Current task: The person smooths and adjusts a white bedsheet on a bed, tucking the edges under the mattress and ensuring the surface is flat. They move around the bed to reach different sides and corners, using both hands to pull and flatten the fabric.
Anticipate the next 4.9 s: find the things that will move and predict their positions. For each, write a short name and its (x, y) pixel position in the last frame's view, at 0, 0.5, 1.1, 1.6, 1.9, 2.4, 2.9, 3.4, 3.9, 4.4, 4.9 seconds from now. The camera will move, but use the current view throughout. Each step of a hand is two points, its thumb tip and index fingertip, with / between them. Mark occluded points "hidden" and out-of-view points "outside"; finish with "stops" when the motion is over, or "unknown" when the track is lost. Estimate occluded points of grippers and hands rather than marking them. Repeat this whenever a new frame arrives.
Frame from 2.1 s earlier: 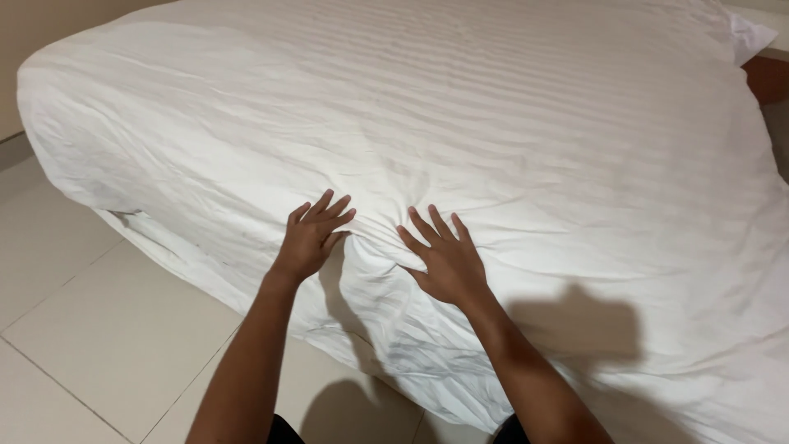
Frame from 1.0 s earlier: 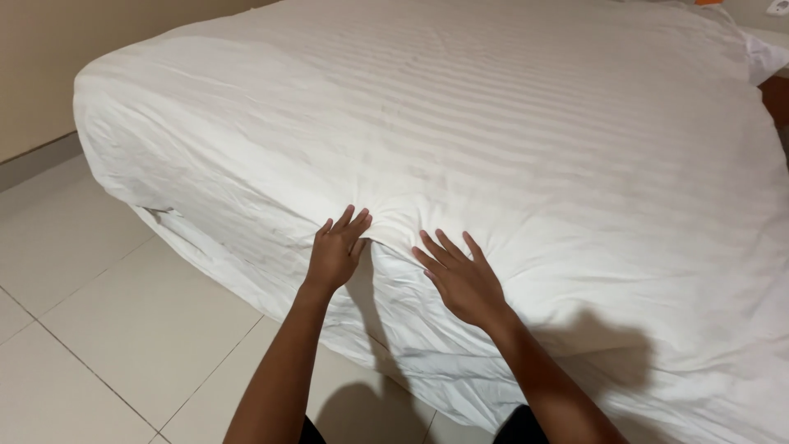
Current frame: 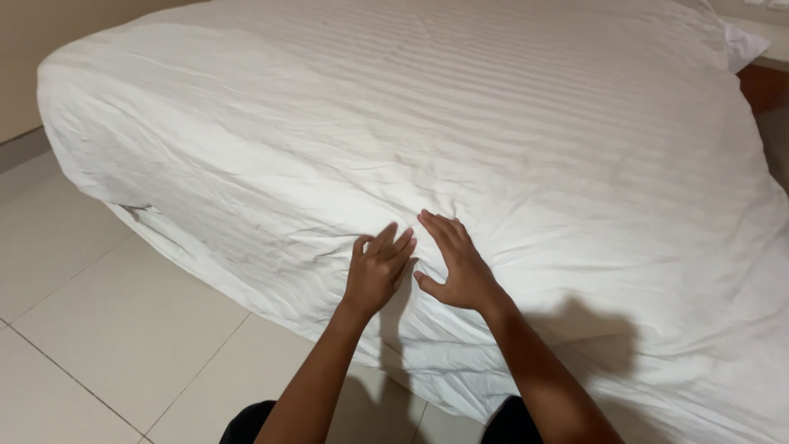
white striped bedsheet: (444, 154) (436, 157) (431, 146) (429, 146) (422, 150) (432, 159) (457, 172) (462, 181) (463, 187) (473, 191) (482, 192)
left hand: (412, 258)/(412, 240) (406, 270)/(409, 254) (358, 242)/(367, 221) (401, 256)/(405, 238) (449, 255)/(448, 235) (472, 288)/(455, 247) (542, 312)/(554, 284) (560, 318)/(567, 298) (559, 316)/(565, 299) (565, 328)/(572, 301) (621, 363)/(626, 325)
right hand: (418, 274)/(421, 214) (439, 285)/(442, 230) (439, 282)/(445, 232) (437, 273)/(447, 230) (458, 285)/(455, 235) (523, 265)/(537, 237) (547, 298)/(556, 263) (578, 354)/(596, 308) (629, 370)/(621, 332) (686, 395)/(720, 354) (782, 418)/(770, 399)

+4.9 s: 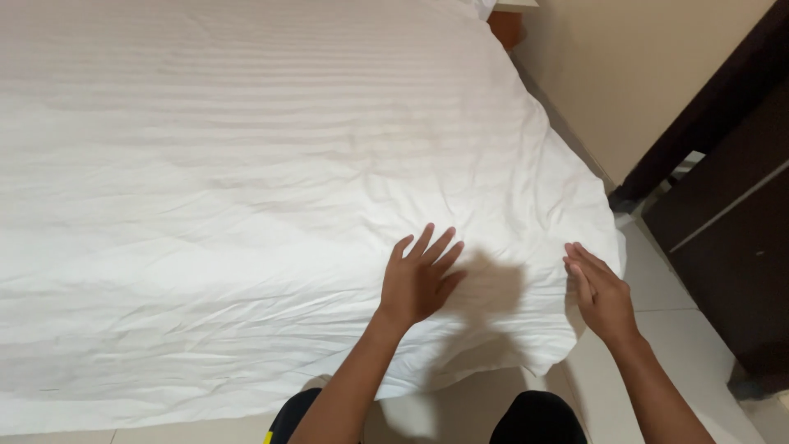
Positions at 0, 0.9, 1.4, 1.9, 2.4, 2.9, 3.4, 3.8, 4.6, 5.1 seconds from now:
white striped bedsheet: (296, 173) (266, 174) stops
left hand: (464, 280)/(457, 247) (432, 261)/(424, 231) (314, 251)/(296, 207) (21, 359)/outside outside unknown
right hand: (571, 266)/(563, 256) (437, 245)/(434, 210) (357, 201)/(340, 161) (193, 227)/(161, 177) outside outside outside outside outside outside

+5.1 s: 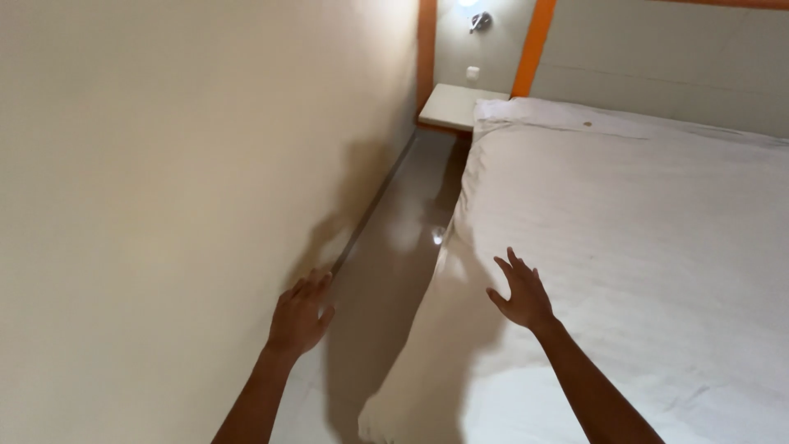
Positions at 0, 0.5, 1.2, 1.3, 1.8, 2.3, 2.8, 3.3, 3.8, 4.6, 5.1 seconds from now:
white striped bedsheet: (629, 284) (629, 284) (629, 284) (629, 284) (629, 284) (629, 284) (629, 284) (629, 284) (629, 284) (627, 166) (625, 160)
left hand: (331, 305)/(324, 270) (373, 219)/(372, 191) (413, 157)/(419, 140) (420, 153)/(426, 135) (463, 116)/(471, 102) (490, 96)/(496, 85) (505, 86)/(512, 78) (516, 96)/(522, 89) (525, 117)/(528, 112) (541, 139)/(546, 135) (547, 137)/(548, 133)
right hand: (487, 289)/(496, 255) (510, 241)/(526, 215) (526, 220)/(549, 202) (529, 215)/(552, 198) (550, 180)/(570, 166) (564, 138)/(580, 127) (572, 126)/(587, 117) (572, 129)/(585, 122) (573, 140)/(582, 134) (571, 143)/(577, 135) (576, 136)/(576, 134)

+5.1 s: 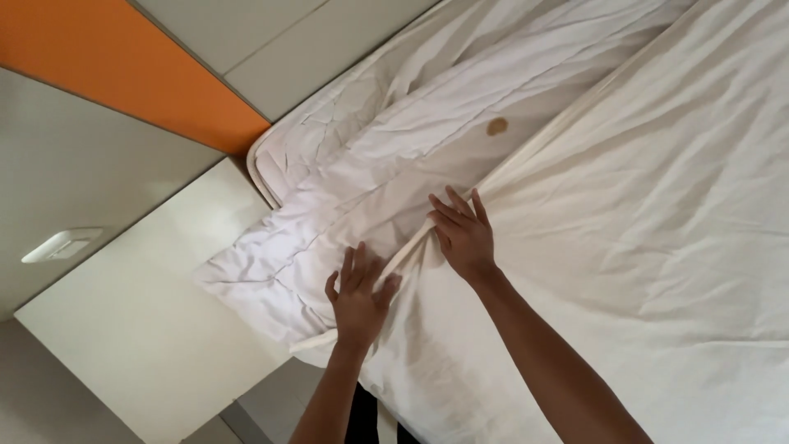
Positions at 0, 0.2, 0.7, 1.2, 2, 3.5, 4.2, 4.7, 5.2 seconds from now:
white striped bedsheet: (616, 253) (616, 252) (614, 257) (582, 255) (543, 249) (584, 256) (614, 256) (618, 250) (608, 240)
left hand: (389, 278)/(379, 263) (378, 285)/(378, 269) (361, 284)/(365, 271) (323, 286)/(327, 271) (338, 285)/(336, 273) (404, 236)/(389, 210) (425, 259)/(421, 225) (432, 251)/(420, 209) (425, 251)/(413, 209)
right hand: (436, 221)/(431, 216) (435, 224)/(430, 216) (432, 222)/(423, 214) (398, 218)/(388, 210) (361, 266)/(349, 256) (458, 237)/(462, 207) (464, 241)/(453, 200) (457, 242)/(453, 198) (448, 239)/(446, 201)

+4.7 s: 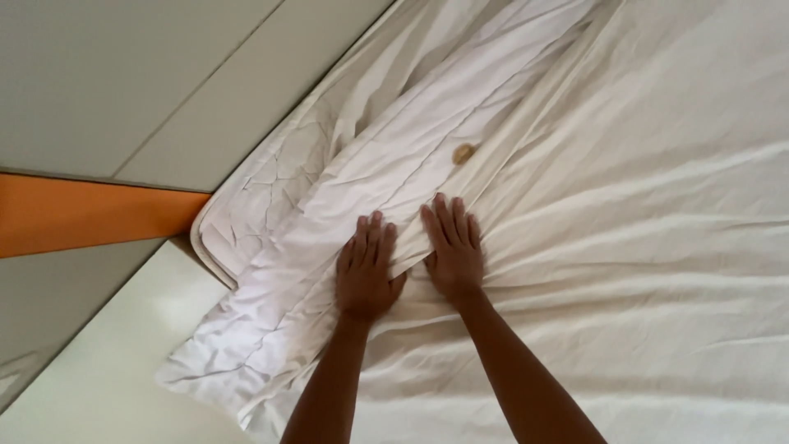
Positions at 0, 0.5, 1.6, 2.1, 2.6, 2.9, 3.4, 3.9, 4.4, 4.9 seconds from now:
white striped bedsheet: (604, 259) (593, 248) (596, 273) (596, 291) (599, 299) (594, 293) (588, 282) (561, 282) (523, 297) (488, 335)
left hand: (405, 266)/(388, 223) (397, 267)/(380, 224) (387, 278)/(378, 238) (360, 288)/(356, 259) (342, 304)/(338, 274) (328, 299)/(316, 263) (341, 259)/(331, 233) (347, 303)/(324, 265) (278, 344)/(271, 335) (208, 373)/(201, 353)
right hand: (433, 252)/(425, 207) (423, 250)/(418, 211) (417, 257)/(415, 223) (428, 226)/(416, 205) (419, 227)/(403, 208) (395, 220)/(382, 201) (386, 210)/(380, 188) (361, 279)/(341, 243) (342, 274)/(343, 265) (295, 292)/(287, 286)

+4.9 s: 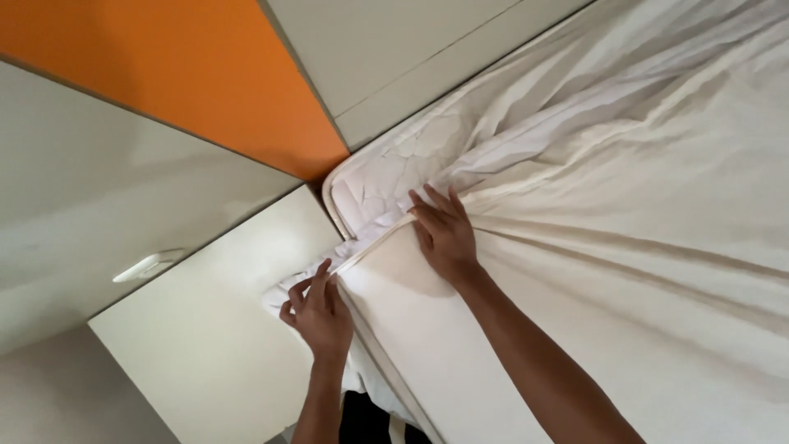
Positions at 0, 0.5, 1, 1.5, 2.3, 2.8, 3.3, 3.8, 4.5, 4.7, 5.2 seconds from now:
white striped bedsheet: (592, 271) (538, 279) (539, 258) (535, 255) (469, 293) (472, 300) (510, 294) (544, 285) (544, 290) (557, 300) (566, 311)
left hand: (333, 282)/(330, 264) (276, 278)/(280, 270) (307, 284)/(283, 262) (319, 289)/(324, 270) (268, 351)/(264, 341) (219, 345)/(214, 346) (356, 275)/(340, 252) (415, 239)/(403, 207) (423, 237)/(415, 205) (405, 226)/(408, 218) (359, 230)/(366, 215)
right hand: (416, 222)/(412, 214) (368, 210)/(359, 196) (376, 237)/(365, 215) (399, 217)/(397, 185) (310, 315)/(292, 314) (306, 297)/(291, 283) (421, 235)/(410, 211) (478, 213)/(472, 183) (459, 207)/(454, 199) (457, 199)/(452, 191) (410, 193)/(403, 184)

